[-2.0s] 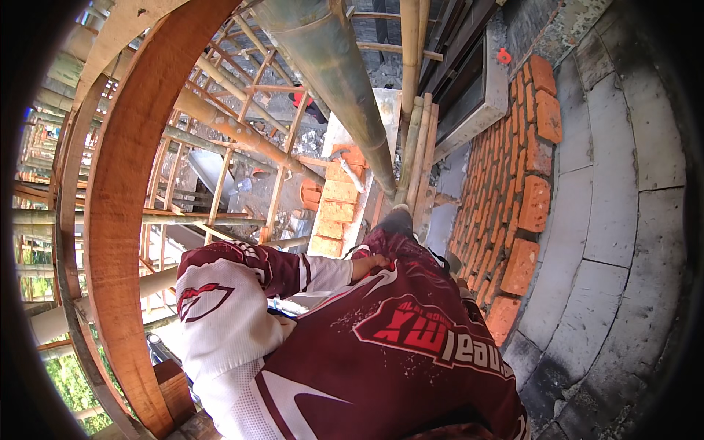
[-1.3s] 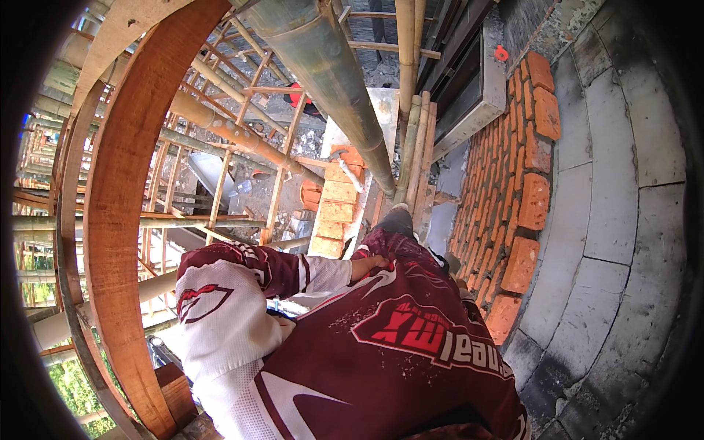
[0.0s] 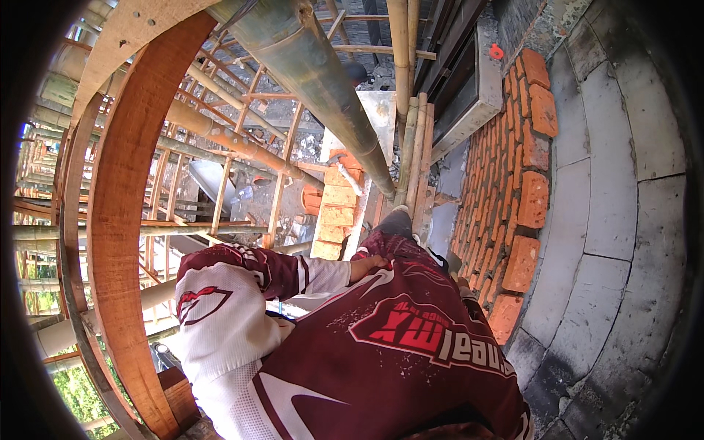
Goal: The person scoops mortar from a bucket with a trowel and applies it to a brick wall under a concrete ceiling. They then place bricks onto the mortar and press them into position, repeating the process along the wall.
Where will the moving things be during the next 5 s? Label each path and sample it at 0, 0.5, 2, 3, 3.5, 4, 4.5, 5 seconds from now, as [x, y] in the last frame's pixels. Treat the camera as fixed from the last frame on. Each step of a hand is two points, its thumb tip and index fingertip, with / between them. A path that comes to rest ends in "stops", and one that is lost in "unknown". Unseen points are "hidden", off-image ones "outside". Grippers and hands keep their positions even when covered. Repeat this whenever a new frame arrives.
steel trowel with wooden handle: [454, 263] [454, 264] [450, 266] [453, 266] [452, 267] [450, 267] [446, 272] [442, 283]
left hand: [386, 261]/[389, 274] [386, 264]/[389, 274] [381, 262]/[386, 277] [382, 260]/[386, 276] [380, 259]/[385, 274] [376, 260]/[380, 270] [369, 256]/[362, 263] [435, 224]/[429, 216]
right hand: [445, 282]/[452, 279] [445, 282]/[450, 279] [441, 284]/[448, 284] [443, 284]/[450, 284] [441, 284]/[449, 283] [437, 284]/[445, 284] [432, 285]/[440, 286] [428, 296]/[431, 297]

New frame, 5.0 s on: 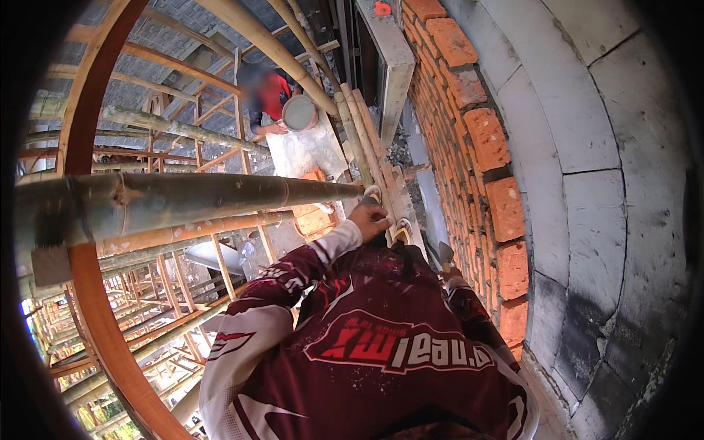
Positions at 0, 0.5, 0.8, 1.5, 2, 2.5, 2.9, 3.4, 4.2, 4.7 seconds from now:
steel trowel with wooden handle: [445, 255] [437, 278] [431, 267] [429, 240] [436, 268] [444, 297] [437, 300] [426, 231] [414, 208] [418, 206]
orange mortar bucket: [299, 112] [299, 112] [299, 112] [330, 99] [349, 91] [392, 127] [398, 155] [398, 162] [399, 170] [393, 177]
left hand: [390, 222]/[384, 215] [383, 198]/[378, 198] [345, 160]/[334, 154] [322, 150]/[315, 152] [340, 139]/[329, 144] [368, 155]/[367, 164] [381, 181]/[380, 185] [386, 184]/[381, 188] [386, 186]/[384, 189] [372, 181]/[374, 190]
right hand: [437, 273]/[442, 272] [433, 291]/[428, 301] [425, 286]/[427, 288] [423, 260]/[430, 260] [426, 293]/[431, 289] [436, 324]/[440, 316] [427, 326]/[435, 316] [423, 257]/[431, 252] [414, 231]/[421, 226] [411, 225]/[421, 220]

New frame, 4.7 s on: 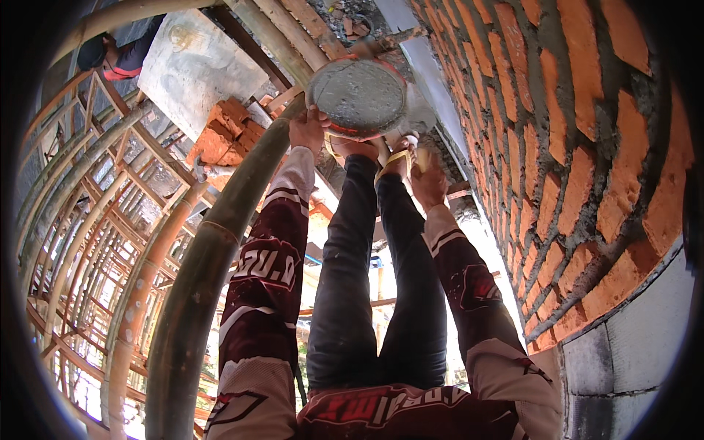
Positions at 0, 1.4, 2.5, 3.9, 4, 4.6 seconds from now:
steel trowel with wooden handle: [418, 123] [405, 88] [362, 115] hidden hidden [369, 99]
left hand: [314, 103]/[323, 116] [354, 225]/[329, 209] [362, 263]/[333, 244] [348, 265]/[327, 250] [351, 268]/[330, 253] [372, 268]/[346, 247]
right hand: [412, 166]/[428, 151] [431, 128]/[433, 111] [376, 130]/[384, 126] unknown

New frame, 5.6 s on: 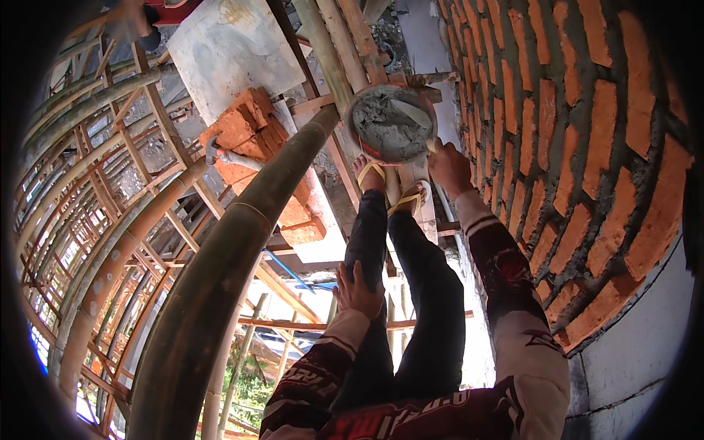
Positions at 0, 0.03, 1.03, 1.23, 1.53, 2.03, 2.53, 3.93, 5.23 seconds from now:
steel trowel with wooden handle: [415, 115] [414, 115] [520, 147] hidden hidden [427, 95] [410, 113] [391, 149] [468, 150]
left hand: [380, 286]/[355, 261] [380, 286]/[356, 262] [377, 271]/[353, 245] [373, 266]/[352, 239] [368, 263]/[348, 238] [373, 279]/[353, 255] [377, 283]/[356, 259] [371, 280]/[352, 255] [369, 275]/[351, 249]
right hand: [431, 163]/[433, 149] [425, 160]/[428, 149] [534, 233]/[520, 222] [648, 290]/[656, 257] [647, 285]/[673, 274] [419, 131]/[420, 135] [431, 147]/[436, 141] [412, 172]/[412, 171] [451, 183]/[453, 173]

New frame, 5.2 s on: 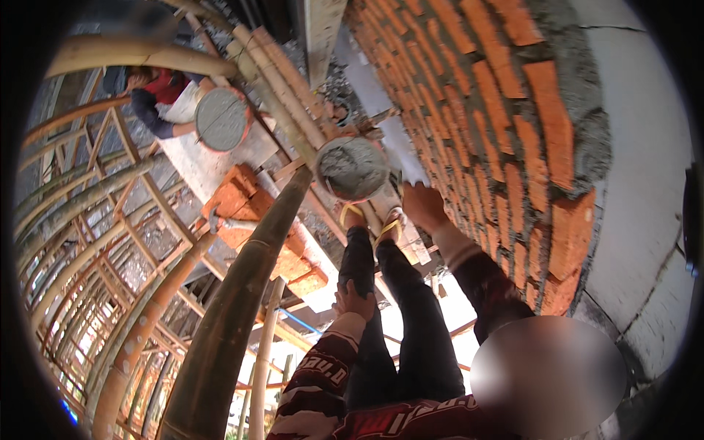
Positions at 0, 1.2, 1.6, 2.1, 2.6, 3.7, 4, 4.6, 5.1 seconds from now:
steel trowel with wooden handle: [411, 167] [347, 188] [385, 191] [595, 231] [446, 219] [348, 192] [344, 189] [462, 210] [581, 261]
left hand: [371, 297]/[350, 280] [372, 302]/[350, 286] [360, 287]/[336, 270] [340, 283]/[320, 266] [352, 288]/[333, 271] [381, 300]/[362, 281] [379, 301]/[360, 281] [346, 290]/[327, 273] [301, 311]/[283, 297]
right hand: [407, 197]/[407, 189] [367, 203]/[370, 202] [411, 224]/[410, 225] [577, 278]/[587, 261] [453, 251]/[458, 230] [362, 201]/[365, 199] [367, 202]/[371, 208] [485, 253]/[477, 260] [562, 305]/[574, 288]

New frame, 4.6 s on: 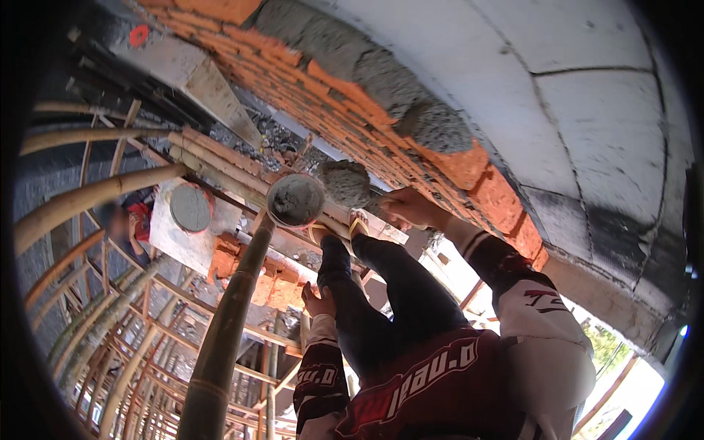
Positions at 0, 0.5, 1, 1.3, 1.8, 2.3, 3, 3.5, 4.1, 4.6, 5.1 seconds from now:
steel trowel with wooden handle: [350, 186] [486, 164] [489, 165] [489, 157] [334, 35] [275, 15] [398, 79] [455, 124] [500, 173] [516, 186] [391, 105]
left hand: [326, 288]/[307, 281] [299, 317]/[284, 313] [286, 322]/[271, 317] [295, 330]/[281, 327] [298, 345]/[290, 344] [315, 358]/[310, 358] [303, 336]/[294, 336] [308, 334]/[297, 332] [303, 325]/[291, 322] [302, 322]/[293, 321] [315, 331]/[307, 330]
right hand: [386, 206]/[388, 214] [497, 210]/[500, 190] [500, 215]/[498, 202] [501, 199]/[493, 184] [368, 42]/[367, 42] [307, 5]/[330, 10] [426, 61]/[452, 68] [493, 124]/[497, 124] [534, 181]/[530, 177] [551, 220]/[542, 199] [437, 104]/[429, 101]

